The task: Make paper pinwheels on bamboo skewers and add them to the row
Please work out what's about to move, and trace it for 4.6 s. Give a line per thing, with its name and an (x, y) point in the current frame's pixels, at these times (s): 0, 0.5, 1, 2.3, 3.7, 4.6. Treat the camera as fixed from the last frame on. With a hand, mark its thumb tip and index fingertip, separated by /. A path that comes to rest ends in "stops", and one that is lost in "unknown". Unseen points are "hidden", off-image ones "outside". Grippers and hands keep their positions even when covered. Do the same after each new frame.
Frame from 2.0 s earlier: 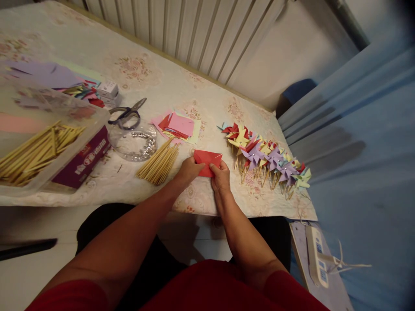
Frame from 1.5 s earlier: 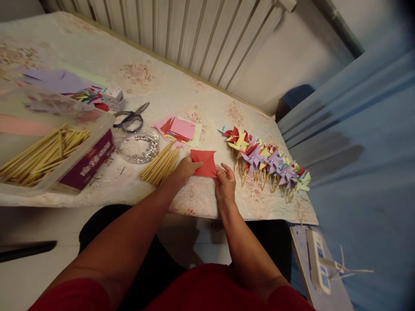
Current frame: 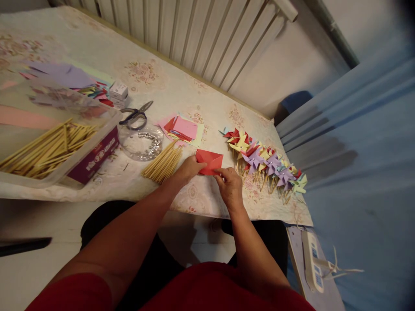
red paper pinwheel: (209, 162) (210, 163) (208, 163) (208, 163) (213, 168) (212, 175)
right hand: (216, 174)/(213, 171) (211, 173)/(209, 174) (210, 171)/(211, 173) (212, 169)/(212, 173) (231, 161)/(222, 164) (213, 178)/(213, 176)

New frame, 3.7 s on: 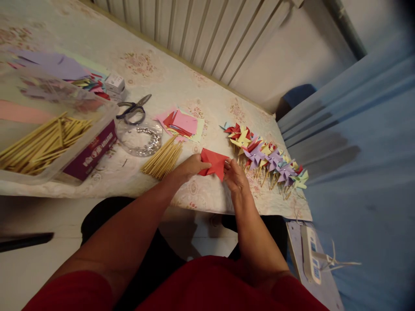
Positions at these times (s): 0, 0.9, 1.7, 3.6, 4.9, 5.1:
right hand: (232, 156)/(223, 159) (213, 173)/(213, 172) (213, 173)/(213, 173) (221, 166)/(218, 165) (212, 164)/(214, 170) (210, 165)/(214, 169)

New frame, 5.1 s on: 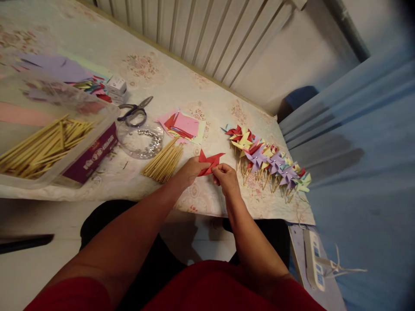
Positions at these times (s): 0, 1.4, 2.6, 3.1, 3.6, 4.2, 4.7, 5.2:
red paper pinwheel: (210, 162) (210, 162) (210, 163) (210, 163) (211, 173) (212, 173) (217, 166) (215, 167)
left hand: (211, 167)/(213, 167) (211, 167)/(211, 166) (211, 168)/(210, 165) (211, 168)/(212, 167) (212, 175)/(210, 175) (213, 173)/(211, 172) (212, 161)/(208, 150) (208, 171)/(209, 171)
right hand: (212, 167)/(215, 172) (211, 168)/(215, 173) (210, 169)/(214, 173) (215, 165)/(218, 169) (214, 174)/(215, 174) (215, 172)/(218, 174) (220, 165)/(223, 167) (217, 166)/(221, 168)

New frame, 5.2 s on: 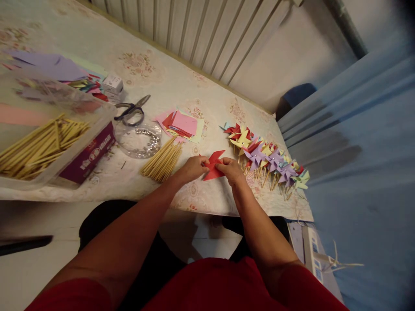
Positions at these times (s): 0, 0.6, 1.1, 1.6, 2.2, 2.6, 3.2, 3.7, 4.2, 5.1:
left hand: (206, 170)/(208, 169) (214, 165)/(212, 162) (213, 161)/(212, 160) (212, 162)/(214, 160) (212, 163)/(215, 161) (212, 164)/(213, 163) (213, 167)/(214, 166) stops
right hand: (216, 165)/(220, 167) (215, 162)/(218, 165) (210, 162)/(213, 165) (215, 163)/(216, 161) (218, 168)/(217, 165) (217, 173)/(214, 166) (213, 176)/(211, 172) (210, 178)/(206, 173) (211, 176)/(209, 175) (216, 168)/(217, 174)

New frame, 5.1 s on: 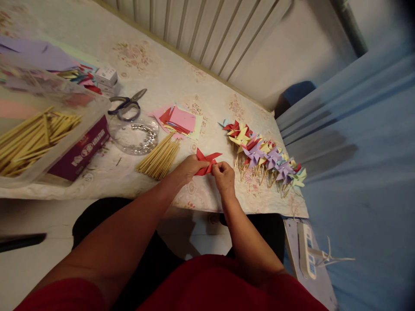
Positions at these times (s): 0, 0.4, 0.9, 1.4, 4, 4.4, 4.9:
red paper pinwheel: (208, 162) (208, 162) (208, 162) (209, 162) (199, 160) (200, 165) (205, 175)
right hand: (214, 165)/(215, 171) (214, 166)/(215, 172) (212, 165)/(213, 171) (214, 162)/(215, 167) (208, 161)/(208, 163) (229, 192)/(227, 195) (226, 192)/(222, 194)

